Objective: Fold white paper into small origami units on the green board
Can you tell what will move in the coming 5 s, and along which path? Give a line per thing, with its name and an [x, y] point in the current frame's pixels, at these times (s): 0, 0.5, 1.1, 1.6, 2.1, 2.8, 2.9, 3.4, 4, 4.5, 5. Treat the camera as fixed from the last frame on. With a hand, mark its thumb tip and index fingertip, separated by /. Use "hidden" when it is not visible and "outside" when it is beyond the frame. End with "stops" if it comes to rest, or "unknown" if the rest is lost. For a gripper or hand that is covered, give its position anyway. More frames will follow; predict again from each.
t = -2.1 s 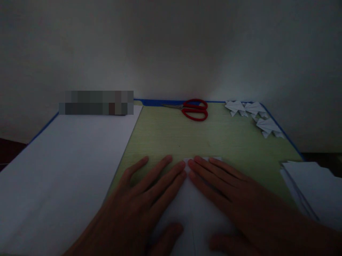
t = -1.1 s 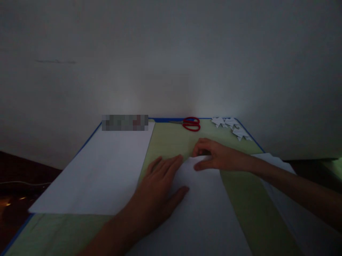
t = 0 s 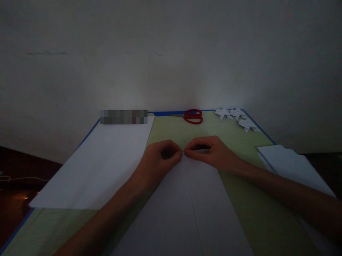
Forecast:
white paper folded into a triangle: [167, 212] [166, 214] [166, 214] [168, 214] [168, 214] [166, 215] [166, 215] [165, 216] [164, 216] [169, 229] [170, 223]
left hand: [182, 154]/[183, 156] [182, 153]/[184, 158] [182, 154]/[184, 158] [182, 153]/[183, 158] [181, 152]/[183, 157] [182, 154]/[183, 158] [182, 153]/[183, 158] [181, 151]/[182, 156] [176, 157]/[181, 149] [179, 188]/[187, 166] [178, 188]/[188, 165]
right hand: [185, 153]/[185, 155] [185, 155]/[185, 157] [185, 156]/[185, 158] [186, 155]/[185, 157] [186, 155]/[185, 155] [186, 155]/[185, 155] [185, 155]/[185, 155] [186, 155]/[184, 155] [189, 147]/[183, 141] [199, 163]/[183, 153] [184, 72]/[163, 75]

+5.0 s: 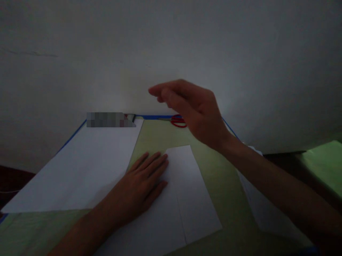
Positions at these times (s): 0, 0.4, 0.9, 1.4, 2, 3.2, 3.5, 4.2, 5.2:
white paper folded into a triangle: [155, 213] [154, 214] [153, 212] [154, 201] [155, 193] [152, 206] [152, 206] [155, 201] [154, 200]
left hand: [163, 184]/[173, 163] [164, 184]/[171, 164] [164, 189]/[172, 162] [164, 189]/[171, 160] [164, 188]/[171, 159] [162, 187]/[173, 163] [162, 200]/[174, 168] [164, 203]/[174, 169] [165, 204]/[173, 171]
right hand: [165, 91]/[151, 91] [178, 142]/[171, 140] [184, 189]/[169, 158] [186, 189]/[170, 159] [185, 187]/[171, 158] [194, 206]/[174, 175] [191, 199]/[172, 170] [194, 208]/[174, 172] [193, 210]/[177, 172]

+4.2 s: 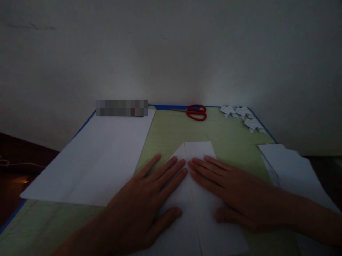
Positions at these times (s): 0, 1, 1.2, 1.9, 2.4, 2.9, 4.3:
white paper folded into a triangle: [168, 208] [167, 207] [166, 210] [163, 200] [167, 197] [171, 195] [169, 189]
white paper strip: [211, 191] [211, 189] [212, 191] [208, 177] [208, 175] [210, 176] [210, 170]
left hand: [179, 212]/[192, 174] [180, 212]/[190, 174] [178, 211]/[190, 181] [179, 224]/[200, 195] [181, 223]/[203, 190] [181, 219]/[202, 185] [175, 252]/[205, 224]
right hand: [215, 221]/[192, 176] [213, 223]/[195, 176] [221, 231]/[196, 188] [218, 218]/[196, 186] [218, 217]/[197, 185] [217, 215]/[197, 184] outside/[205, 217]

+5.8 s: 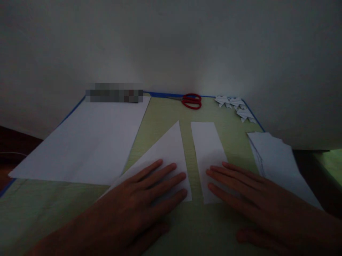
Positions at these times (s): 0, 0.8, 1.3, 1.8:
white paper folded into a triangle: [161, 169] [161, 187] [159, 185] [158, 186]
white paper strip: [209, 156] outside outside [280, 153]
left hand: [162, 220]/[191, 197] [143, 218]/[152, 195] [133, 211]/[144, 191] [132, 212]/[143, 196]

